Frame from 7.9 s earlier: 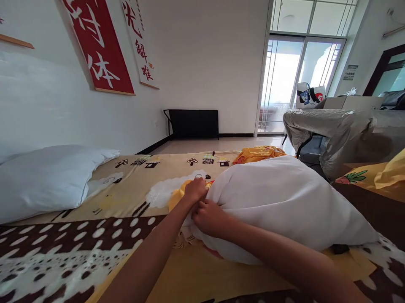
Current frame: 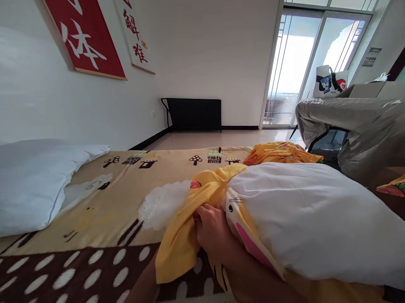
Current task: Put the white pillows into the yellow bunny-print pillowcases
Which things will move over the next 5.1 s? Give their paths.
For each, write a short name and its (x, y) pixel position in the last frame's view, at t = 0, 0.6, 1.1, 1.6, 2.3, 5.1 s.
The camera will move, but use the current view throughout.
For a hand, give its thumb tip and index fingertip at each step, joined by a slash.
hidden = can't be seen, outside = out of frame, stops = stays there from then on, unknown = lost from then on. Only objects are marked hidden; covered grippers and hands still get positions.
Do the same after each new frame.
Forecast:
white pillow: (310, 217) (321, 211) (321, 211) (312, 213) (314, 216) (320, 223)
right hand: (198, 221)/(193, 224) (238, 184)/(236, 188) (229, 187)/(231, 186) (230, 199)/(226, 198) (224, 198)/(224, 202) (189, 218)/(189, 222)

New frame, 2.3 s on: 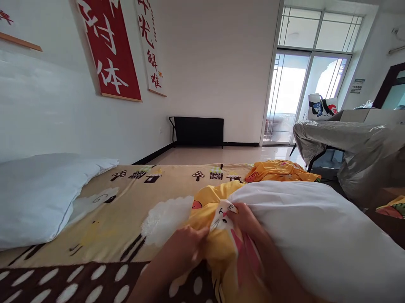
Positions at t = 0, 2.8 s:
left hand: (203, 242)/(204, 250) (187, 225)/(185, 230)
right hand: (227, 213)/(228, 217) (196, 231)/(195, 235)

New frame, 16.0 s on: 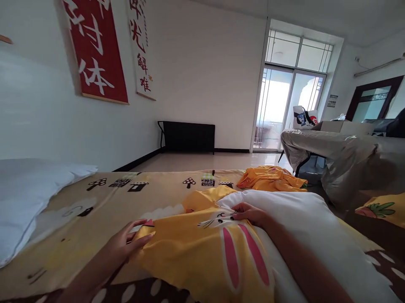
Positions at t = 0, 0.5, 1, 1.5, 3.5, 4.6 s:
yellow bunny-print pillowcase: (212, 244) (210, 248) (193, 270) (217, 242) (220, 230) (217, 248)
left hand: (154, 230)/(150, 221) (156, 223)/(158, 221) (145, 222)/(157, 216) (185, 228)/(193, 231) unknown
right hand: (234, 219)/(230, 219) (233, 220)/(236, 216) (164, 217)/(161, 222) (191, 235)/(188, 224) (204, 224)/(201, 228) (200, 221)/(203, 226)

